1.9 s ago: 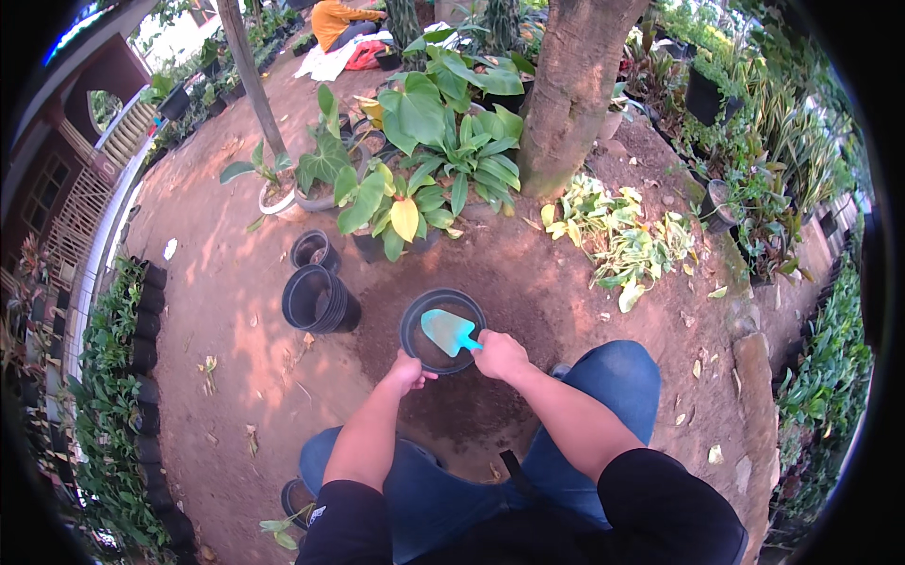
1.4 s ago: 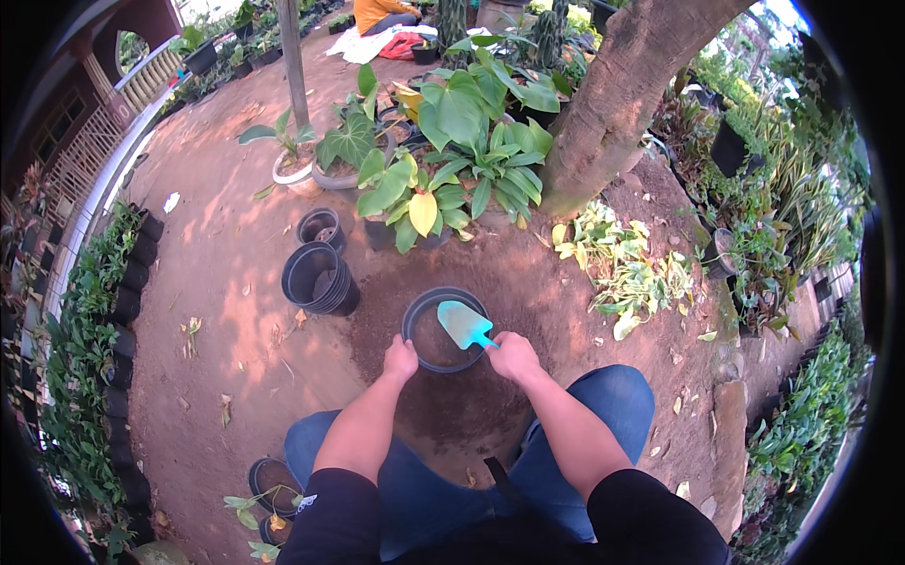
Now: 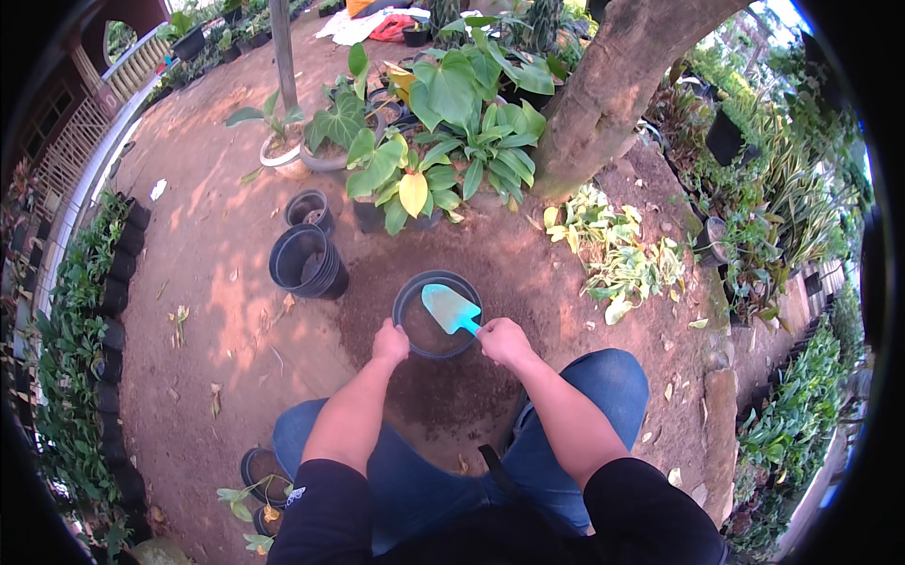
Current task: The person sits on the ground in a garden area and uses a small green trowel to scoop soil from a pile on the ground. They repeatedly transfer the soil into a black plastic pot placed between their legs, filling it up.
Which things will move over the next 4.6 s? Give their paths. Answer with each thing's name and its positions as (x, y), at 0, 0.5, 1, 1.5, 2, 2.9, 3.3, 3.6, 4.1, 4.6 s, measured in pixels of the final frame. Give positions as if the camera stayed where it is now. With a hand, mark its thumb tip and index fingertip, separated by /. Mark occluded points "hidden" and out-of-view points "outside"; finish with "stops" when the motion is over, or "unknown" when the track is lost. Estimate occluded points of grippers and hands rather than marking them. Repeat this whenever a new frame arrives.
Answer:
turquoise garden trowel: (455, 312) (441, 327) (455, 313) (454, 314) (460, 310) (451, 318) (453, 315) (457, 313) (448, 319) (439, 333)
left hand: (399, 326)/(395, 327) (404, 342)/(398, 333) (408, 342)/(401, 337) (395, 330)/(378, 311) (407, 343)/(391, 330) (400, 332)/(392, 323) (406, 342)/(396, 335) (405, 340)/(395, 337) (396, 328)/(388, 327) (403, 340)/(391, 331)
right hand: (479, 332)/(481, 341) (462, 350)/(468, 350) (478, 333)/(484, 334) (476, 334)/(483, 337) (487, 326)/(494, 327) (471, 335)/(478, 342) (475, 332)/(482, 332) (482, 329)/(489, 340) (469, 339)/(476, 342) (462, 353)/(470, 353)

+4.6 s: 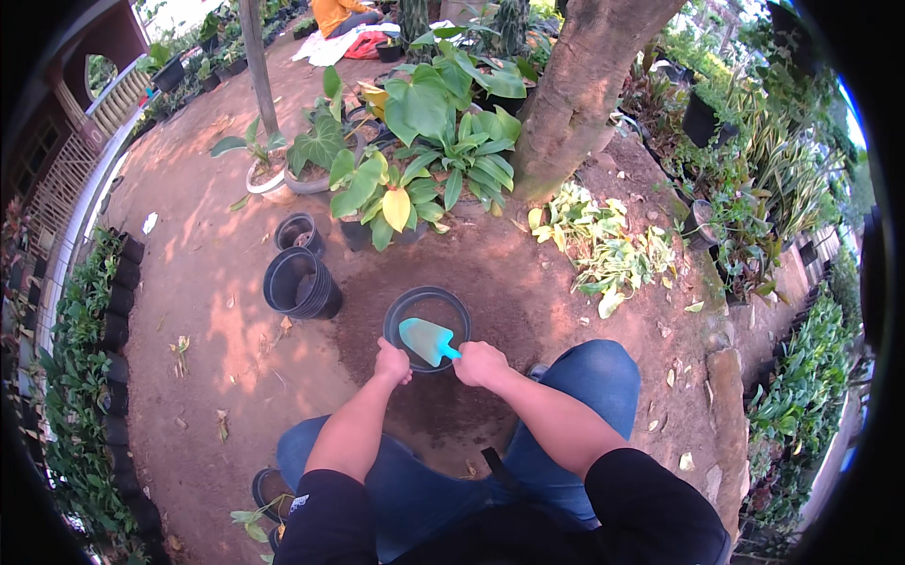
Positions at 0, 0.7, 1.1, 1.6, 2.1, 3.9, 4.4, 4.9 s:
turquoise garden trowel: (433, 343) (453, 322) (440, 328) (438, 327) (451, 320) (454, 321) (447, 326) (443, 326)
left hand: (399, 353)/(387, 345) (391, 341)/(384, 342) (401, 352)/(387, 345) (409, 354)/(399, 351) (393, 339)/(385, 340) (405, 353)/(398, 348) (398, 354)/(378, 326) (381, 370)/(378, 345)
right hand: (456, 360)/(465, 360) (473, 337)/(483, 350) (460, 341)/(472, 348) (462, 340)/(475, 341) (475, 332)/(484, 347) (477, 331)/(487, 353) (463, 339)/(463, 354) (457, 347)/(458, 359)

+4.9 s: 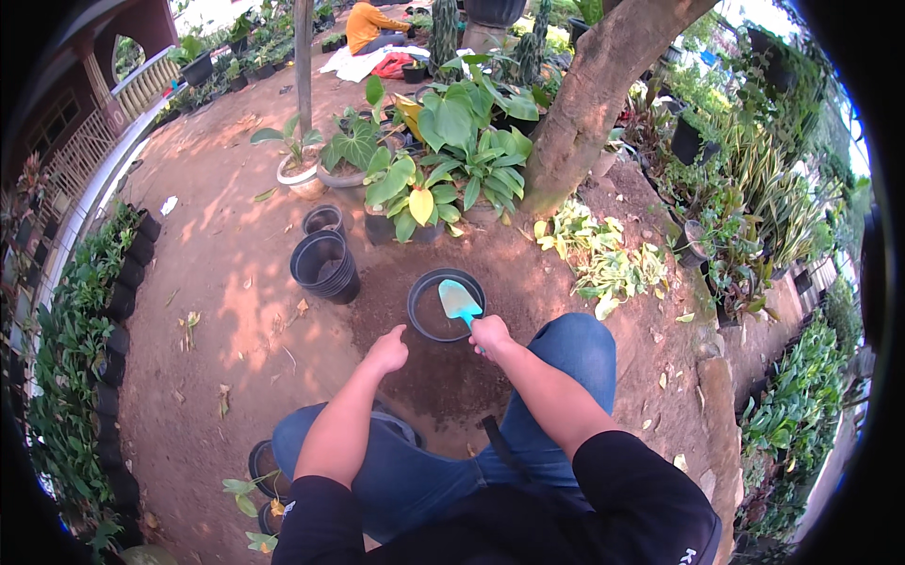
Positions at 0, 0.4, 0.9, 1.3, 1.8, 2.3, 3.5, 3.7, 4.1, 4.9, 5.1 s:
turquoise garden trowel: (462, 305) (474, 277) (519, 254) (528, 251) (551, 262) (515, 231) (406, 255) (398, 255) (402, 251) (511, 273) (506, 273)
left hand: (400, 345)/(399, 324) (388, 352)/(397, 327) (339, 299)/(341, 278) (402, 353)/(404, 338) (404, 359)/(418, 333) (402, 363)/(419, 330) (423, 316)/(415, 294) (427, 316)/(417, 294) (336, 304)/(335, 298) (323, 296)/(327, 298) (314, 301)/(318, 303)
right hand: (473, 325)/(473, 336) (496, 290)/(490, 301) (531, 264)/(516, 274) (534, 263)/(519, 271) (548, 284)/(541, 292) (535, 247)/(544, 259) (427, 256)/(424, 249) (418, 255)/(415, 250) (427, 248)/(424, 244) (531, 290)/(535, 290) (525, 290)/(530, 294)

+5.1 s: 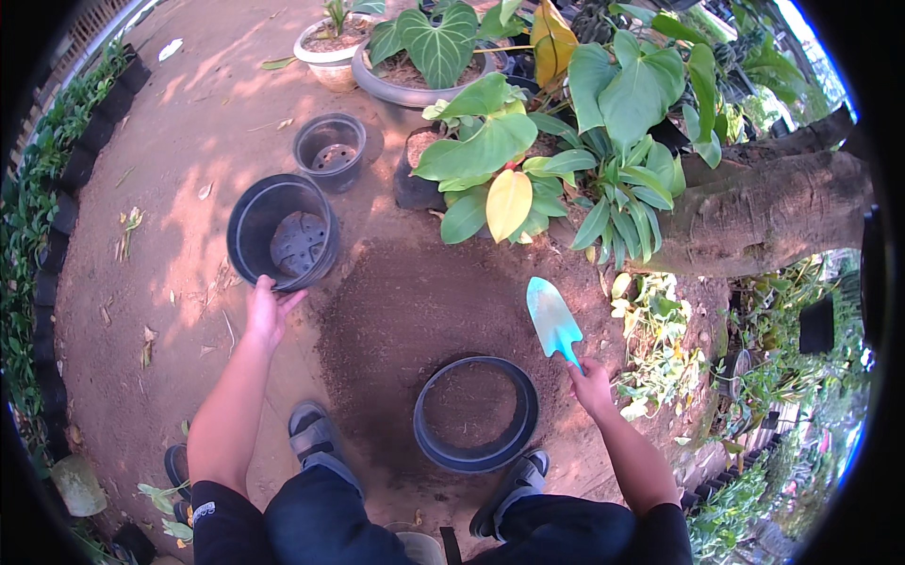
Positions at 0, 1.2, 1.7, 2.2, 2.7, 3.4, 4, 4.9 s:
turquoise garden trowel: (557, 326) (505, 300) (512, 335) (537, 355) (598, 363) (543, 414) (525, 410) (506, 415)
left hand: (270, 275)/(278, 272) (317, 365)/(323, 363) (305, 373)/(313, 367) (233, 414)/(241, 405) (163, 457)/(168, 440) (418, 521)/(445, 505) (419, 485)/(415, 444) (422, 491)/(411, 447)
right hand: (569, 366)/(570, 369) (531, 321)/(540, 326) (536, 353)/(543, 351) (557, 372)/(559, 369) (614, 389)/(618, 384) (563, 439)/(566, 442) (538, 436)/(544, 433) (529, 444)/(538, 432)

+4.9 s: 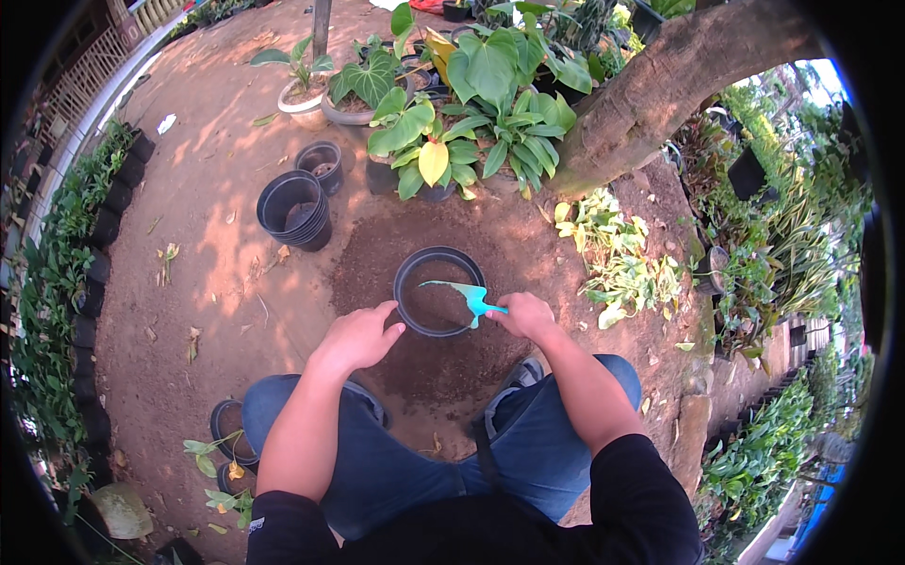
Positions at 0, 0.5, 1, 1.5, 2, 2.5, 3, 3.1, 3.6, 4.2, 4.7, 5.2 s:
turquoise garden trowel: (467, 297) (465, 292) (461, 296) (461, 295) (462, 292) (463, 295) (464, 309) (459, 301) (445, 296) (443, 298) (539, 273) (489, 365)
right hand: (489, 314)/(500, 311) (488, 312)/(499, 312) (485, 307)/(498, 310) (485, 304)/(497, 309) (484, 305)/(499, 320) (488, 304)/(501, 316) (490, 309)/(507, 315) (487, 311)/(503, 315) (463, 307)/(484, 311) (466, 307)/(487, 309) (542, 295)/(542, 318) (471, 379)/(464, 389)

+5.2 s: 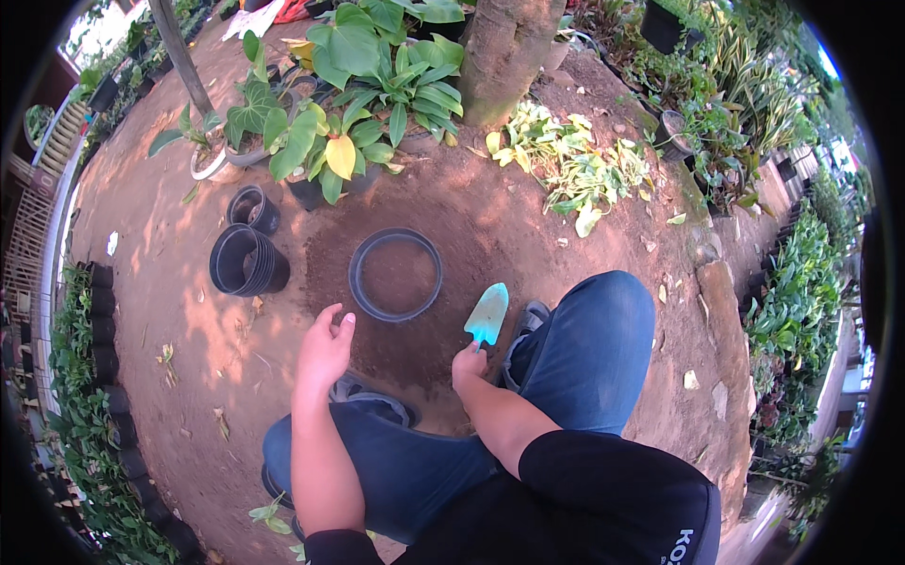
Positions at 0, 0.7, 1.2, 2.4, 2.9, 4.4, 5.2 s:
turquoise garden trowel: (486, 319) (491, 310) (476, 306) (440, 240) (432, 245) (424, 257) (438, 240)
left hand: (352, 318)/(339, 308) (348, 340)/(337, 324) (343, 337)/(330, 326) (338, 317)/(326, 311) (347, 310)/(335, 305) (354, 306)/(338, 301) (357, 304)/(342, 297)
right hand: (475, 341)/(474, 352) (486, 332)/(486, 344) (470, 329)/(472, 339) (460, 266)/(463, 281) (453, 278)/(460, 283) (448, 290)/(456, 290) (460, 279)/(468, 280)

